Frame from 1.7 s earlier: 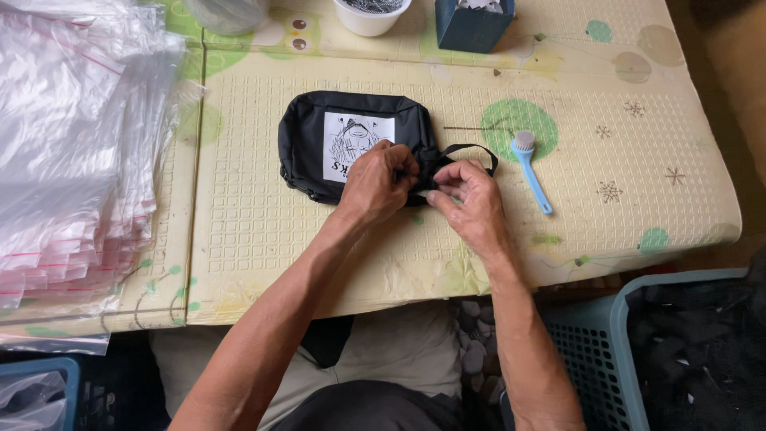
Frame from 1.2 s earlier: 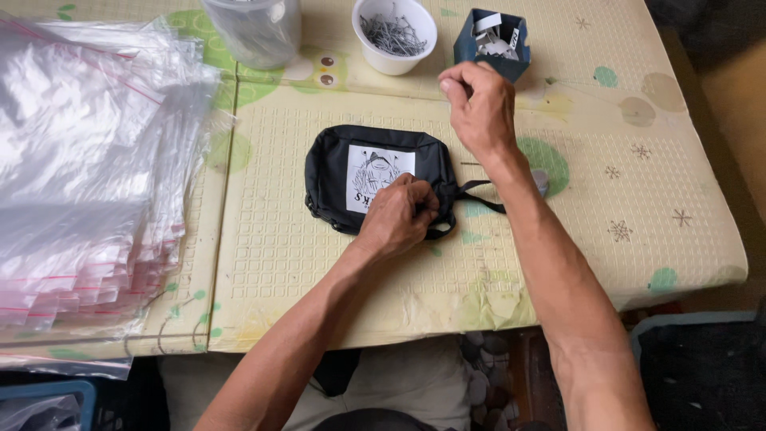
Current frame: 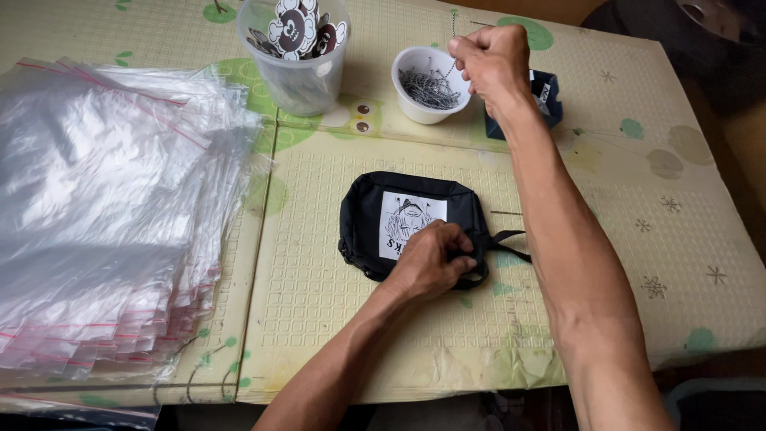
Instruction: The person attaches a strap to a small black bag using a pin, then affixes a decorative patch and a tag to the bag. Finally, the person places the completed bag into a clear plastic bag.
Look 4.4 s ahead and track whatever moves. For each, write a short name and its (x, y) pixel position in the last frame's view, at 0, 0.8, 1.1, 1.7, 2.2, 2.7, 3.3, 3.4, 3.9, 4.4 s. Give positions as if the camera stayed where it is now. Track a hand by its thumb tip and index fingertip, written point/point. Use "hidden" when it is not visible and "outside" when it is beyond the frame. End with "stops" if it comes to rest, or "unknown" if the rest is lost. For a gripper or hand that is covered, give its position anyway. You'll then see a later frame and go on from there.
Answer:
small black bag with white printed patch: (412, 227) (427, 241) stops
metal safety pin: (451, 69) (446, 213) (446, 217) (443, 218) (446, 218) (446, 228) (452, 219) (453, 217) (449, 221) (458, 221)
left hand: (471, 265)/(468, 253) (443, 210)/(429, 188) (449, 227)/(444, 206) (454, 228)/(437, 214) (450, 221)/(426, 208) (451, 226)/(429, 214) (458, 222)/(442, 209) (456, 221)/(441, 205) (446, 218)/(432, 202) (460, 226)/(442, 207)
right hand: (450, 43)/(452, 54) (456, 205)/(458, 197) (460, 207)/(461, 196) (450, 213)/(454, 203) (454, 211)/(444, 210) (455, 219)/(447, 216) (454, 213)/(452, 212) (451, 216)/(454, 209) (453, 213)/(453, 214) (461, 221)/(460, 218)

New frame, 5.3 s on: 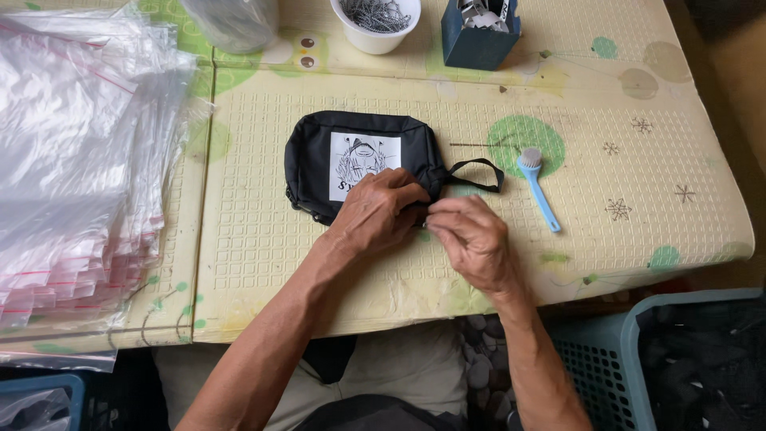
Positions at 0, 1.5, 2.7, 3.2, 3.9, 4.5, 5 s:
metal safety pin: (425, 219) (436, 193) (432, 199) stops
right hand: (430, 220)/(426, 223) (445, 190)/(449, 197) (438, 197)/(440, 200) (441, 197)/(441, 201) (435, 198)/(436, 200) (436, 201)/(431, 201) (438, 193)/(433, 193)

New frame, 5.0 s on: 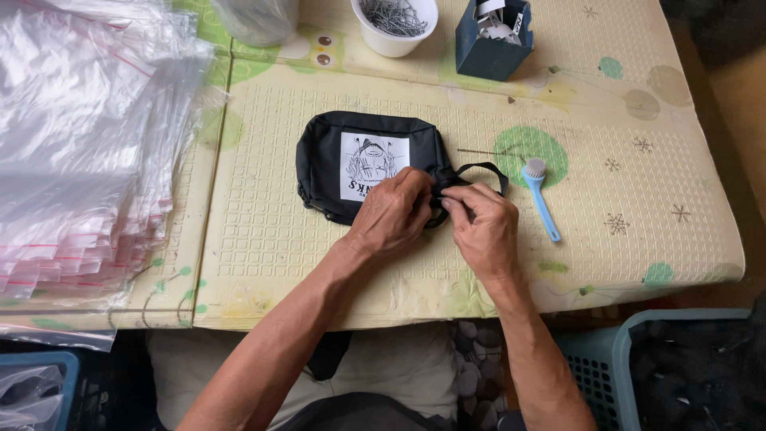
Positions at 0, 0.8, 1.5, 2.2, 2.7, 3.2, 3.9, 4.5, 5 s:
metal safety pin: (438, 198) (430, 190) (427, 182) (418, 179) stops
left hand: (428, 200)/(424, 196) (422, 190)/(422, 188) (422, 181)/(427, 177) (410, 159)/(405, 164) outside outside outside outside outside
right hand: (446, 195)/(441, 195) (435, 190)/(433, 190) (428, 185)/(428, 185) stops

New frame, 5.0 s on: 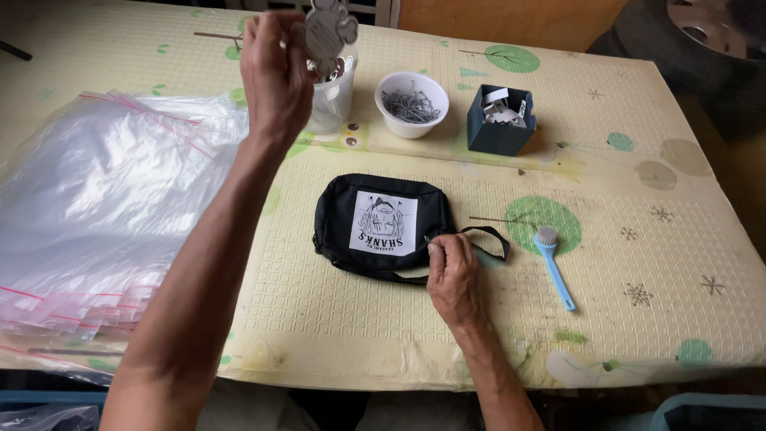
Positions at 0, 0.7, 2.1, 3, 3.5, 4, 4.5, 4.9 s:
skull-and-crossbones shaped tag: (328, 29) (423, 233) (419, 224) (416, 229) stops
left hand: (291, 33)/(300, 27) (415, 236)/(424, 228) (407, 240)/(428, 229) (417, 244)/(420, 245) (419, 243)/(419, 245) (413, 241)/(419, 216) (408, 240)/(418, 227) (408, 240)/(425, 223)

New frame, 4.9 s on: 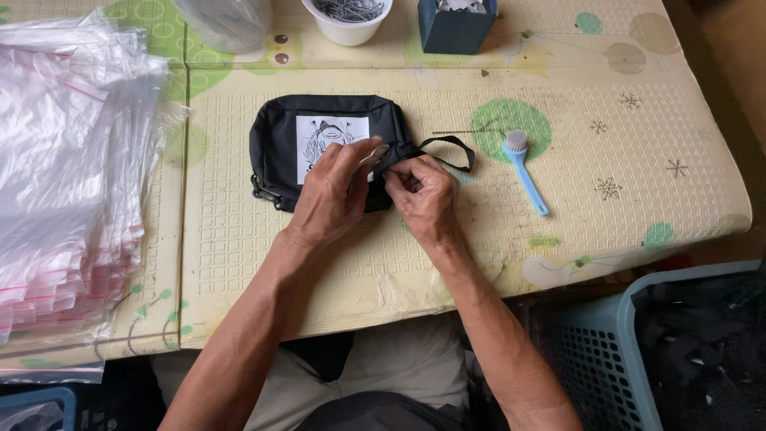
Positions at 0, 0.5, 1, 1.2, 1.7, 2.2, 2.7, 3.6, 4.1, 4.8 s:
metal safety pin: (384, 171) (384, 169) (397, 178) (398, 179) (391, 180) (392, 178) (395, 179) (382, 173) stops
left hand: (365, 168)/(382, 145) (377, 168)/(381, 168) (376, 174)/(379, 173) (376, 176)/(378, 173) (375, 175)/(376, 176) (375, 177)/(376, 175) (376, 178)/(377, 176) (374, 174)/(373, 172) (368, 169)/(375, 150) (364, 174)/(376, 163)
right hand: (391, 172)/(390, 171) (391, 169)/(387, 170) (410, 167)/(409, 175) (407, 177)/(408, 172) (395, 178)/(396, 178) (411, 183)/(410, 180) (407, 180)/(396, 172) (387, 173)/(382, 171) (392, 168)/(390, 171) (388, 167)/(387, 168)

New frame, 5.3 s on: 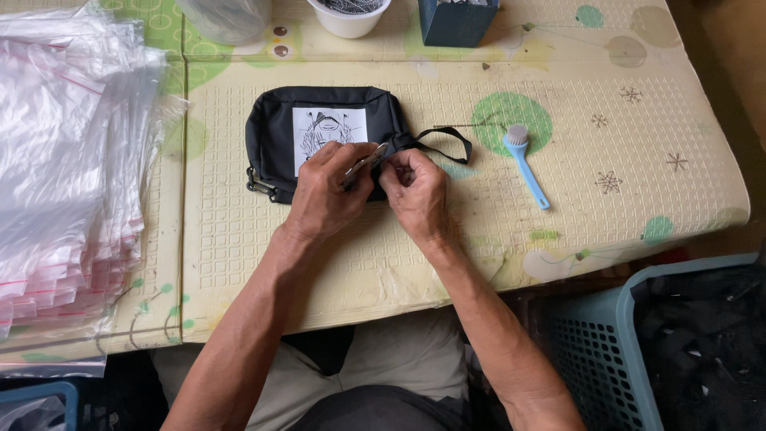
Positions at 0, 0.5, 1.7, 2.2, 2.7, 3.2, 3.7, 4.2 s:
skull-and-crossbones shaped tag: (364, 163) (364, 167) (357, 142) (358, 141) (357, 140) (354, 138) (351, 147) (360, 151)
left hand: (365, 165)/(373, 154) (365, 168)/(377, 156) (370, 166)/(376, 167) (373, 167)/(375, 167) (370, 166)/(373, 168) (370, 161)/(369, 166) (354, 167)/(332, 102) (359, 166)/(364, 144)
right hand: (387, 163)/(385, 166) (383, 168)/(383, 171) (407, 164)/(396, 168) (387, 168)/(387, 166) (389, 157)/(387, 160) (380, 161)/(381, 161) (386, 157)/(396, 153) (380, 158)/(389, 155)

